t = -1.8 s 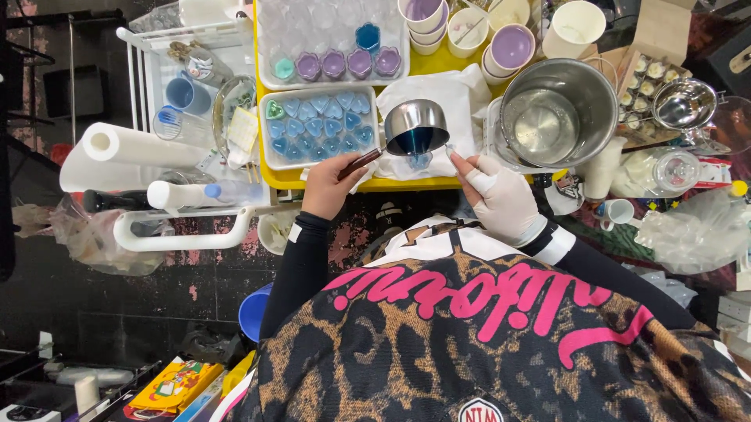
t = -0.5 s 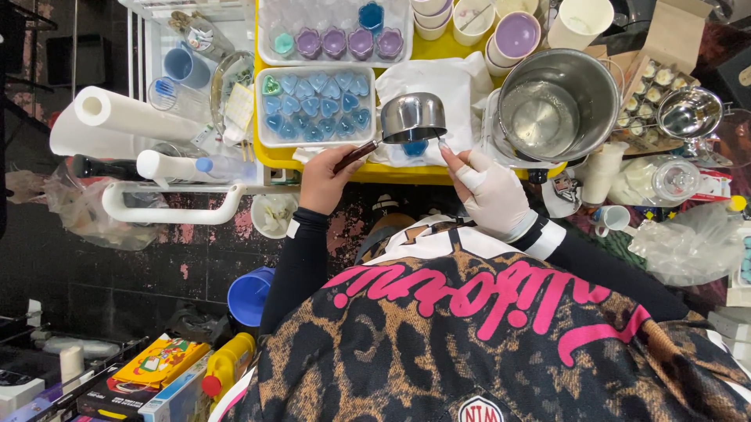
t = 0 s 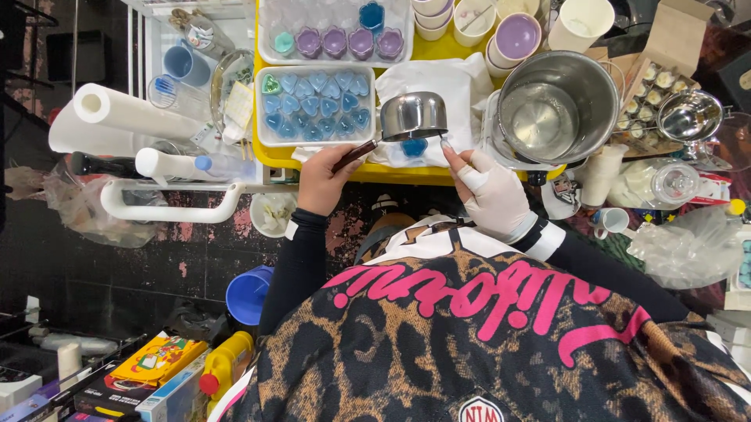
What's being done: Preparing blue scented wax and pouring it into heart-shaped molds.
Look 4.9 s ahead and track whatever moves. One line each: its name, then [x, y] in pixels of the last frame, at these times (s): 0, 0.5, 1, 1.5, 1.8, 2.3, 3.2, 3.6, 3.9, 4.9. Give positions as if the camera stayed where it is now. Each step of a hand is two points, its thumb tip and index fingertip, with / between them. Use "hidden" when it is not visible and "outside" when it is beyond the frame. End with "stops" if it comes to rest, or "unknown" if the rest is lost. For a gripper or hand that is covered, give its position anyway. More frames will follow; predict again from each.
small steel saucepan with wooden handle: [413, 117] [411, 118] [408, 118] [408, 121] [408, 120] [406, 120] [399, 117] [396, 113] [396, 111] [380, 98]
white-handled metal stirring spoon: [446, 145] [435, 154] [434, 157] [434, 159] [433, 160] [432, 161] [433, 154] stops
left hand: [358, 162]/[354, 147] [357, 162]/[353, 146] [356, 162]/[351, 147] [354, 165]/[350, 149] [355, 165]/[350, 148] [354, 165]/[349, 149] [349, 165]/[344, 147] [349, 164]/[343, 148] [349, 163]/[342, 148] [341, 159]/[336, 147]
right hand: [454, 179]/[442, 148] [453, 184]/[437, 160] [454, 184]/[435, 162] [446, 186]/[433, 165] [449, 188]/[434, 166] [448, 188]/[435, 167] [446, 179]/[434, 159] [442, 177]/[430, 159] [438, 176]/[425, 153] [444, 172]/[433, 159]

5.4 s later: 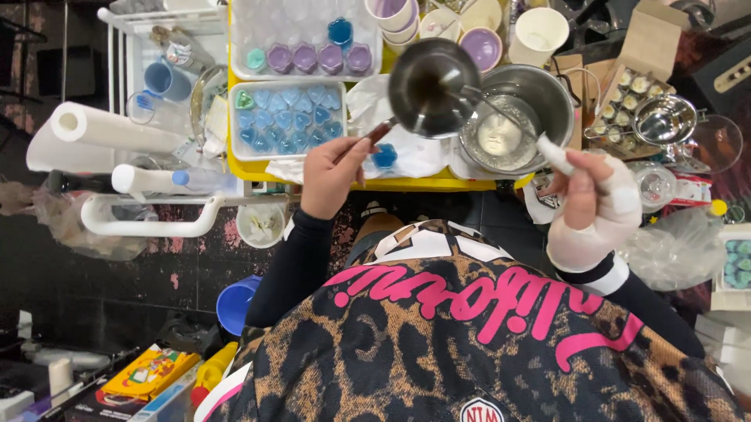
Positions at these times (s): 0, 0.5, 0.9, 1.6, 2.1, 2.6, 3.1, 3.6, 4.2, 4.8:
small steel saucepan with wooden handle: [433, 88] [512, 126] [517, 130] [528, 138] [601, 172] stops
white-handled metal stirring spoon: [540, 141] [569, 148] [563, 155] [569, 165] [574, 171] [579, 175] [574, 180] [581, 184] [616, 205] [616, 205]
small faceted mold of blue wax: [384, 156] [384, 156] [384, 156] [384, 156] [384, 156] [430, 178] [428, 178] [428, 174] [416, 156] [375, 160]
left hand: [362, 143]/[373, 146] [444, 141]/[446, 154] [447, 137]/[448, 150] [462, 134]/[461, 137] [422, 165]/[417, 151] [427, 194]/[431, 168] [425, 193]/[427, 170] [426, 189]/[425, 169] [416, 170]/[412, 148] [382, 179]/[371, 152]
right hand: [582, 173]/[571, 161] [603, 162]/[595, 151] [590, 166]/[586, 154] [596, 177]/[594, 165] [601, 184]/[605, 171] [613, 189]/[616, 177] [608, 192]/[612, 180] [621, 192]/[632, 182] [561, 255]/[562, 238] [411, 143]/[413, 115]

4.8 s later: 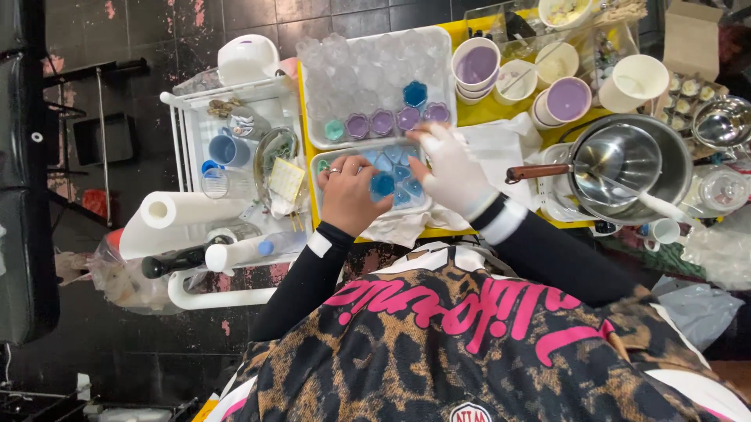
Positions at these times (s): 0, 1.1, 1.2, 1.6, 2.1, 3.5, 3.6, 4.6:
small faceted mold of blue wax: [383, 184] [330, 194] [329, 194] [328, 195] [327, 193] [323, 196] [322, 196] [308, 189]
empty clear plastic mold: hidden hidden hidden hidden hidden [395, 81] [395, 68] [357, 53]
left hand: [391, 200]/[377, 177] [353, 211]/[336, 190] [353, 211]/[335, 190] [352, 210]/[334, 189] [351, 208]/[334, 189] [349, 211]/[332, 190] [348, 210]/[331, 191] [342, 207]/[323, 187]
right hand: [411, 164]/[409, 138] [393, 103]/[394, 105] [391, 102]/[393, 103] [397, 101]/[397, 100] [396, 105]/[395, 106] [396, 92]/[388, 87] [385, 77]/[389, 73] [361, 66]/[358, 65]

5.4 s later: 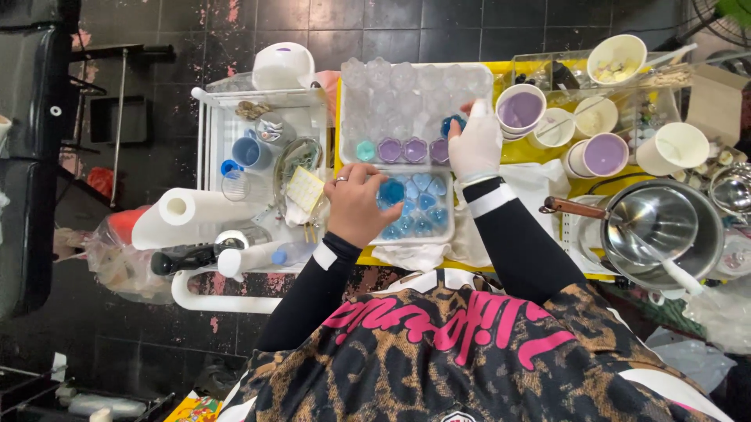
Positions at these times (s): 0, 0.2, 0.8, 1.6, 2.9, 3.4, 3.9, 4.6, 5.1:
small faceted mold of blue wax: [391, 191] [421, 187] [498, 140] [482, 134] [466, 131] [507, 135] stops
small faceted mold of dark blue wax: [452, 127] [464, 129] [575, 150] stops
left hand: [399, 207]/[385, 183] [408, 201]/[396, 175] [440, 153]/[431, 130] [435, 145]/[427, 125] [424, 146]/[420, 120] [477, 234]/[482, 216] [479, 248]/[484, 230] [480, 257]/[471, 247] [474, 190]/[473, 172]
right hand: [454, 124]/[466, 108] [464, 143]/[473, 127] [484, 227]/[488, 211] [513, 250]/[517, 236] [512, 256]/[515, 241] [499, 251]/[500, 223] [499, 267]/[497, 258] [510, 270]/[516, 248] [608, 310]/[630, 313]

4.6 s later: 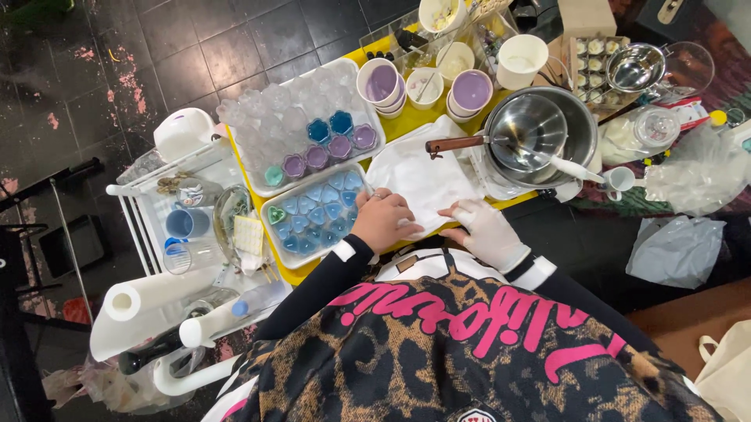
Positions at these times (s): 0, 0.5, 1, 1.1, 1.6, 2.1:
small steel saucepan with wooden handle: [526, 132] [526, 132] [467, 160] [457, 164] [422, 169] [401, 182]
white-handled metal stirring spoon: [554, 161] [554, 161] [496, 184] [488, 172] [455, 156] [429, 156]
small thin dark stick: hidden hidden [388, 159] [383, 168] [369, 174] [368, 177]
left hand: [418, 234]/[407, 229] [378, 178]/[371, 163] [383, 170]/[376, 160] [376, 174]/[370, 169] [365, 183]/[359, 179] [363, 185]/[354, 177]
right hand: [443, 236]/[439, 214] [536, 234]/[557, 228] [499, 195]/[506, 184] [497, 177]/[503, 169] [484, 127]/[479, 135] [471, 115]/[467, 124]

